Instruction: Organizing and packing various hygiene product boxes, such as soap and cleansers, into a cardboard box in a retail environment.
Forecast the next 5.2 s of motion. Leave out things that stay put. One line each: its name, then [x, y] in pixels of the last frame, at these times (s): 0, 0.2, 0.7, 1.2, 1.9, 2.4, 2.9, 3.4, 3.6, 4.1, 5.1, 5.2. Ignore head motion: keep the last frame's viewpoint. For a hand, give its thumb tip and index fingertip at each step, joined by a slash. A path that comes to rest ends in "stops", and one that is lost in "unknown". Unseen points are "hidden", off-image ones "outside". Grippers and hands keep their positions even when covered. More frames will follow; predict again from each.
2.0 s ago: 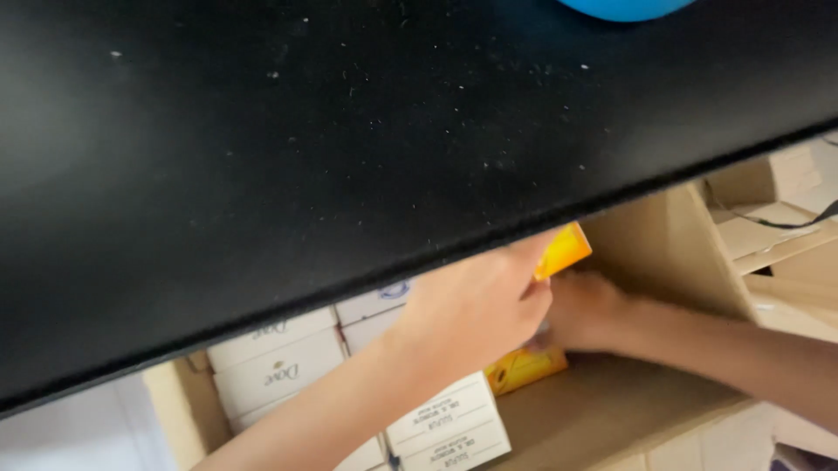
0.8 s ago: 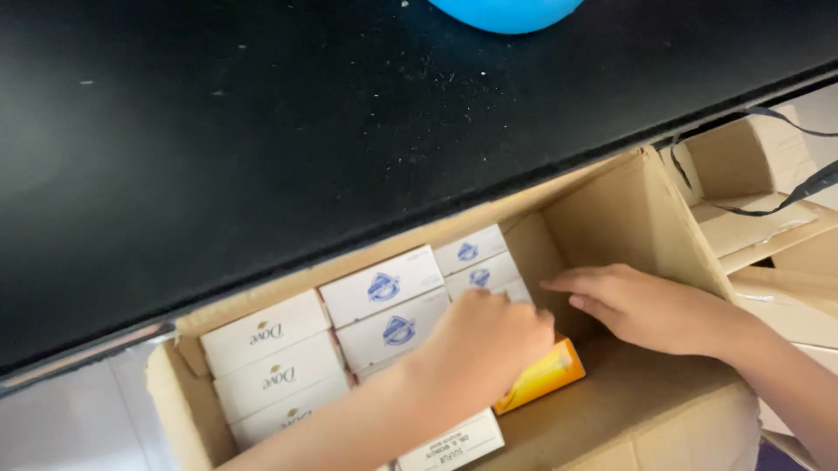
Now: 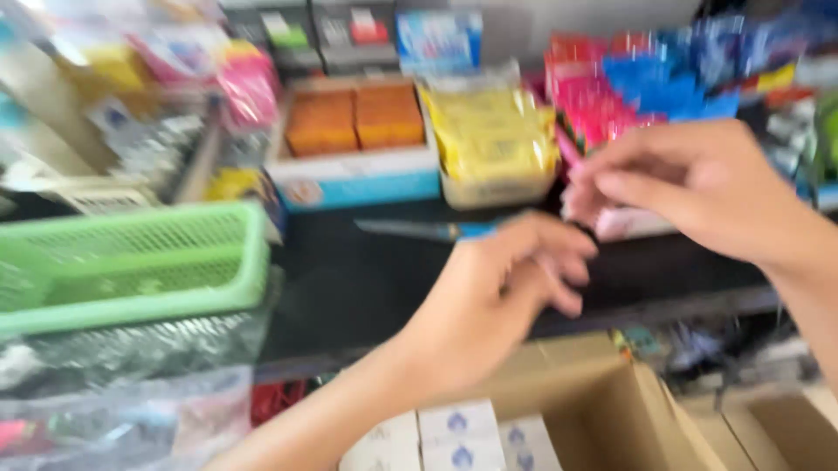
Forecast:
orange soap box: hidden hidden hidden hidden hidden [425, 45] [438, 59] [446, 67] [448, 58] [562, 150] outside outside
blue Bioderm soap box: [439, 39] [439, 39] [427, 35] [433, 2] outside [383, 8] [374, 14] [346, 29] [343, 35] [370, 119] [512, 444] [516, 446]
blue Bioderm soap box: hidden hidden hidden hidden [435, 50] outside [413, 33] [386, 26] [382, 32] [438, 117] [512, 394] [515, 398]
left hand: [556, 290]/[592, 261] [443, 90]/[477, 58] [391, 69]/[381, 18] [422, 55]/outside outside outside outside [291, 12]/[339, 1] [288, 21]/[332, 9] [305, 87]/[352, 70] [516, 432]/[501, 414] [522, 441]/[505, 420]
right hand: [610, 181]/[585, 172] [532, 58]/[524, 56] [459, 60]/outside [466, 20]/outside [444, 84]/[446, 65] outside [435, 11]/[449, 15] [445, 86]/[445, 46] [454, 66]/[465, 39] [587, 148]/[581, 147] outside/[553, 463] outside

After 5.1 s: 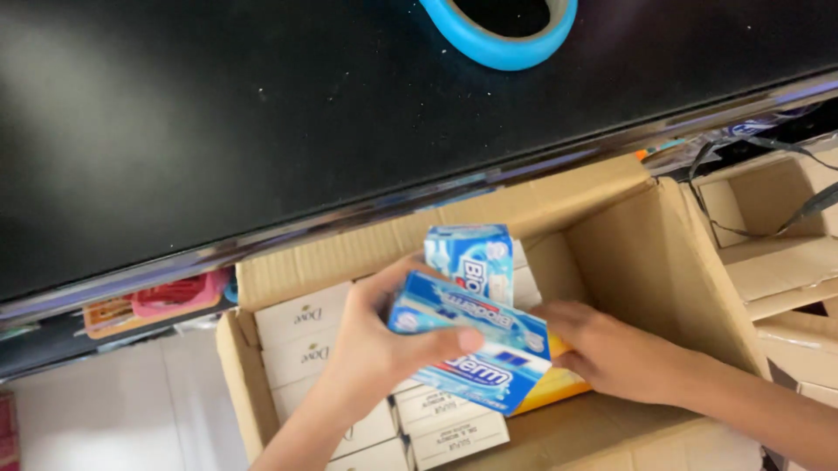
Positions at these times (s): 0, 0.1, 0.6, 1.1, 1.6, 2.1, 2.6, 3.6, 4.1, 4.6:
orange soap box: [557, 348] [558, 364] [554, 375] [557, 362] stops
blue Bioderm soap box: [469, 343] [476, 345] [478, 344] [503, 368] [425, 325] [437, 284] [499, 294] [516, 298] [537, 275] [549, 285]
blue Bioderm soap box: [471, 262] [476, 267] [476, 264] [516, 285] [528, 327] [526, 318] [534, 334] stops
left hand: [475, 335]/[454, 295] [484, 346]/[459, 304] [488, 355]/[462, 304] [512, 395]/[494, 334] [432, 345]/[398, 309] [457, 331]/[410, 270] [512, 325]/[480, 268] [495, 304]/[504, 287] [573, 313]/[528, 270] [579, 317]/[527, 285]
right hand: [555, 364]/[525, 320] [557, 366]/[523, 336] [548, 372]/[526, 357] [535, 332]/[505, 245] [540, 347]/[512, 310] [547, 308]/[523, 301] [558, 309]/[519, 226] [522, 290]/[495, 279] [540, 261]/[515, 254] [510, 237]/[506, 250]

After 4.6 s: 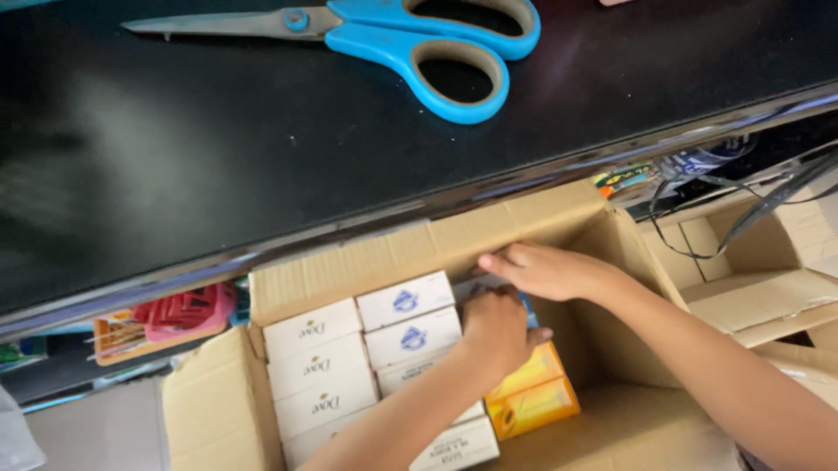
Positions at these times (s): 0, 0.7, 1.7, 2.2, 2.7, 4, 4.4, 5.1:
dark gray Dove Men soap box: hidden hidden hidden hidden hidden [498, 269] [480, 275] [486, 275]
right hand: [482, 261]/[481, 274] [526, 290]/[522, 263] unknown

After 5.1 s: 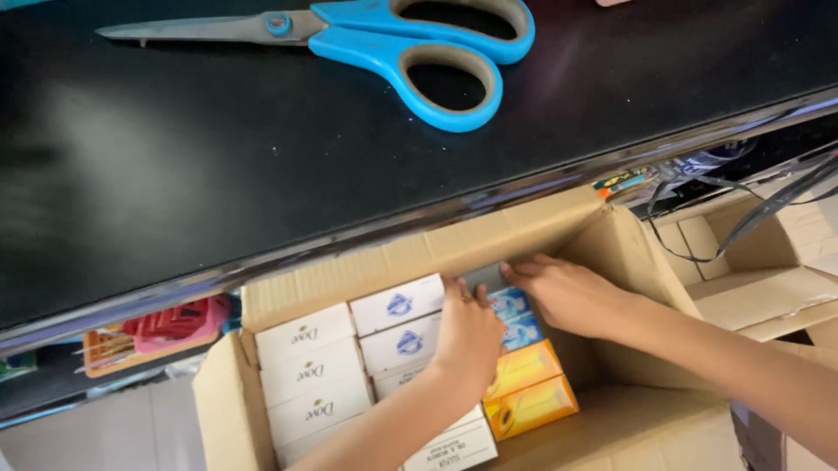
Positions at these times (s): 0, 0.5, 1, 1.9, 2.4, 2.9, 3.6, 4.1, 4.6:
dark gray Dove Men soap box: [486, 277] [506, 277] [515, 274] hidden hidden hidden hidden hidden [448, 333]
left hand: [496, 351]/[482, 310] [471, 297]/[478, 293] [501, 293]/[499, 280] outside/[524, 470] unknown
right hand: [536, 289]/[508, 268] [531, 300]/[521, 298] [527, 275]/[495, 302] [549, 329]/[528, 312] unknown

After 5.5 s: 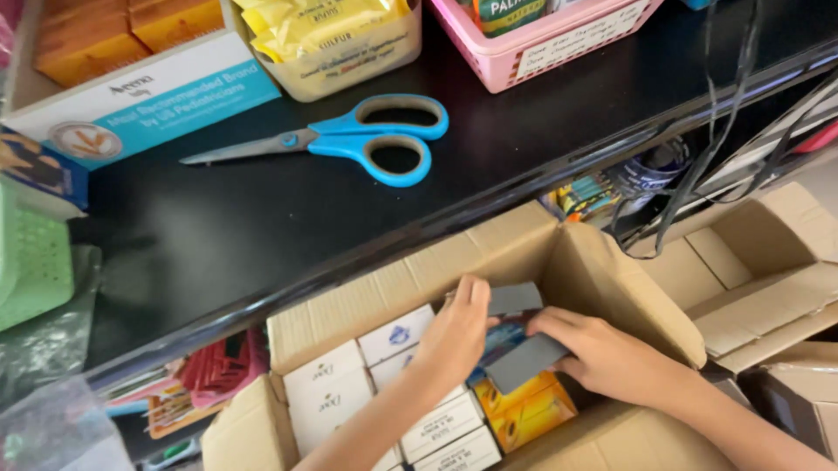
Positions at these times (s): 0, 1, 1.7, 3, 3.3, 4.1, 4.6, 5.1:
dark gray Dove Men soap box: [508, 300] [489, 279] [449, 301] stops
dark gray Dove Men soap box: [526, 362] [502, 309] [447, 337] stops
dark gray Dove Men soap box: hidden hidden hidden outside outside outside outside [72, 215]
dark gray Dove Men soap box: hidden hidden hidden outside outside outside outside [270, 55]
left hand: [498, 322]/[488, 301] [474, 334]/[476, 307] [412, 363]/[419, 344] outside outside outside outside [72, 231]/[18, 119]
right hand: [556, 372]/[532, 340] [517, 328]/[514, 286] [511, 282]/[500, 266] outside outside outside outside [389, 105]/outside

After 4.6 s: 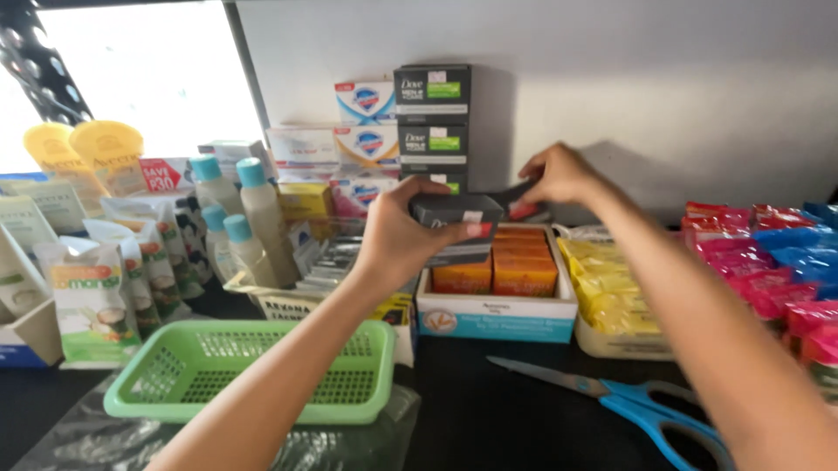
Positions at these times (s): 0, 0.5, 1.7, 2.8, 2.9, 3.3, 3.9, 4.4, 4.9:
dark gray Dove Men soap box: [456, 225] [579, 428] outside outside outside outside hidden hidden hidden
dark gray Dove Men soap box: [519, 203] [754, 401] outside outside outside outside hidden hidden hidden
dark gray Dove Men soap box: hidden [487, 223] [487, 223] [487, 223] [487, 223] [487, 223] [487, 223] [483, 217] [502, 188]
left hand: [478, 233]/[445, 199] [579, 438]/[548, 356] outside outside outside outside [476, 295]/[459, 300] [462, 302]/[452, 293] [439, 247]/[426, 193]
right hand: [520, 205]/[523, 178] [815, 452]/[790, 388] outside outside outside outside [547, 245]/[551, 241] [507, 225]/[506, 210] [515, 201]/[528, 177]

